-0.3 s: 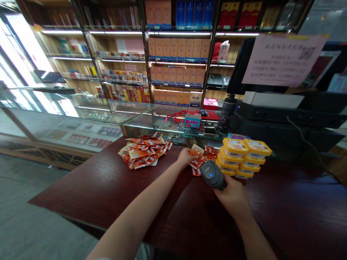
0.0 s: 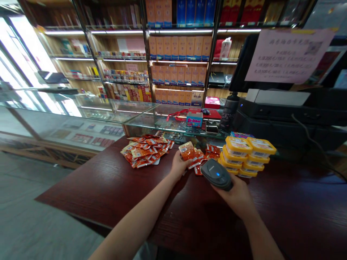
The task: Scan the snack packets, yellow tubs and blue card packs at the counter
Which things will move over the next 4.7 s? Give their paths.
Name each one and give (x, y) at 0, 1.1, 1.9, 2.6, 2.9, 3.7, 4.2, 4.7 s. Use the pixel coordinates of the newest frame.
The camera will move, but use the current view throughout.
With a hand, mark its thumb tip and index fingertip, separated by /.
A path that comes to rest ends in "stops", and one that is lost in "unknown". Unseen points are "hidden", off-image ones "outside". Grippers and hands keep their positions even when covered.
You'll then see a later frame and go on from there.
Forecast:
orange snack packet: (187, 152) (180, 154) (171, 148) stops
orange snack packet: (197, 156) (197, 156) (197, 156) (197, 156) (195, 155) (195, 155) (195, 153) (180, 156)
left hand: (194, 158)/(188, 151) (181, 155)/(180, 152) (184, 159)/(178, 154) (189, 158)/(185, 154) (196, 165)/(187, 154) (198, 162)/(192, 156) (193, 157)/(190, 153) (174, 153)/(177, 151)

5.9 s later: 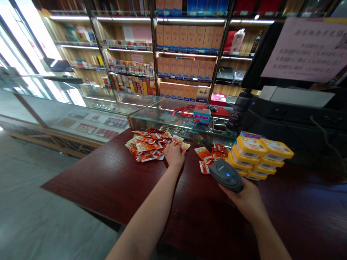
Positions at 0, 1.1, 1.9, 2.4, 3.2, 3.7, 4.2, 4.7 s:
dark gray barcode scanner: (226, 176) (232, 172) (229, 171) (229, 172) (227, 176) (229, 175) (228, 174) (234, 171)
orange snack packet: (203, 154) (203, 154) (207, 157) (201, 155) (201, 152) (181, 138) (170, 134) (171, 135)
left hand: (185, 152)/(182, 150) (195, 156)/(194, 154) (207, 166)/(197, 150) (202, 159)/(193, 144) (200, 156)/(196, 152) (181, 139)/(177, 137) (172, 138)/(175, 136) (192, 152)/(192, 152)
right hand: (222, 183)/(222, 176) (227, 179)/(229, 175) (225, 179)/(227, 174) (225, 180)/(226, 172) (223, 185)/(222, 178) (225, 182)/(225, 176) (224, 182)/(225, 175) (228, 178)/(230, 176)

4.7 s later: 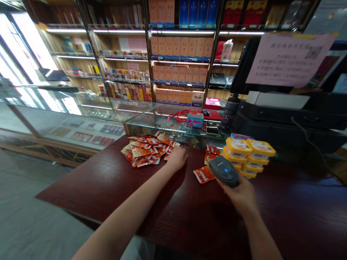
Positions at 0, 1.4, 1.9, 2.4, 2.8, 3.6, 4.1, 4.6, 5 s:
dark gray barcode scanner: (224, 171) (218, 178) (220, 177) (220, 177) (220, 176) (219, 175) stops
orange snack packet: (204, 175) (187, 154) (187, 153) (171, 151) (172, 150) (169, 149) stops
orange snack packet: hidden hidden hidden hidden hidden (212, 152) (214, 151) (202, 153) (193, 148)
left hand: (186, 156)/(186, 155) (192, 161)/(188, 154) (186, 158)/(183, 154) (165, 152)/(165, 149) (178, 157)/(172, 153) (184, 157)/(180, 151) (209, 148)/(205, 150) (196, 154)/(192, 153) (192, 159)/(188, 153)
right hand: (218, 178)/(221, 176) (213, 186)/(215, 188) (214, 185)/(217, 184) (214, 185)/(218, 184) (215, 184)/(218, 184) (217, 183)/(218, 175) stops

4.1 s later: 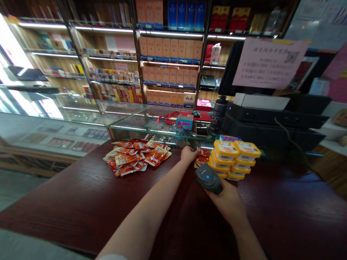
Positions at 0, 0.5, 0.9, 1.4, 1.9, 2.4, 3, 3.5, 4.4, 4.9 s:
orange snack packet: (203, 155) (191, 158) (181, 153) (177, 156) (180, 156) (158, 149) (158, 152) (156, 151) stops
left hand: (199, 152)/(196, 154) (185, 159)/(182, 158) (181, 164)/(177, 159) (188, 166)/(184, 162) (189, 167)/(184, 163) (160, 152)/(159, 155) (162, 159)/(161, 153) (165, 164)/(164, 154) (201, 161)/(197, 161) (193, 166)/(190, 164)
right hand: (207, 186)/(208, 182) (206, 188)/(207, 179) (207, 189)/(208, 182) (202, 192)/(204, 190) (203, 192)/(205, 191) (204, 190)/(208, 190) (204, 191)/(208, 192) (204, 192)/(205, 186) (208, 190)/(210, 190) (206, 191)/(209, 190)

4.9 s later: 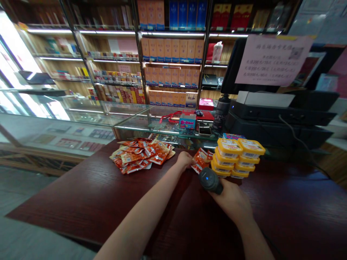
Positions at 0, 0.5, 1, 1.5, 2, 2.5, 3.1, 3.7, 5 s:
dark gray barcode scanner: (210, 181) (211, 178) (213, 177) (215, 177) (215, 176) (214, 176) (213, 176) (214, 175) (217, 174)
orange snack packet: (200, 158) (190, 155) (183, 152) (183, 151) (181, 151) (152, 145) (154, 145) (145, 141) hidden
left hand: (197, 164)/(194, 162) (188, 157)/(185, 157) (186, 158)/(179, 160) (186, 158)/(179, 159) (181, 152)/(176, 154) (148, 143)/(150, 142) (161, 148)/(161, 149) (156, 148)/(157, 147) (180, 155)/(178, 150)
right hand: (209, 188)/(213, 187) (211, 188)/(213, 184) (209, 186)/(210, 178) (210, 184)/(212, 181) (212, 184)/(215, 179) (211, 184)/(214, 179) (211, 183)/(213, 177) (212, 183)/(214, 178) (214, 181)/(217, 177)

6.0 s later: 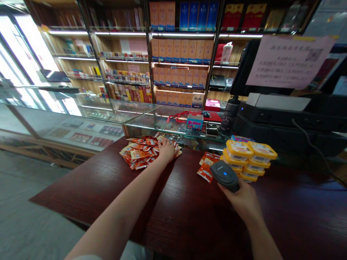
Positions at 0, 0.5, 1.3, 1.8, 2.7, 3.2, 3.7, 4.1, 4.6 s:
orange snack packet: (205, 173) (205, 173) (198, 163) (191, 156) (166, 136) (143, 143) (148, 143) (145, 142) (145, 142)
left hand: (180, 148)/(174, 144) (183, 150)/(179, 147) (203, 167)/(199, 165) (198, 165)/(192, 157) (166, 142)/(164, 139) (138, 143)/(136, 141) (158, 144)/(159, 141) (203, 160)/(201, 156) (204, 162)/(201, 160)
right hand: (221, 182)/(224, 179) (222, 182)/(224, 178) (221, 183)/(223, 179) (216, 189)/(221, 194) (216, 187)/(220, 188) (215, 187)/(221, 190) (219, 186)/(221, 183) stops

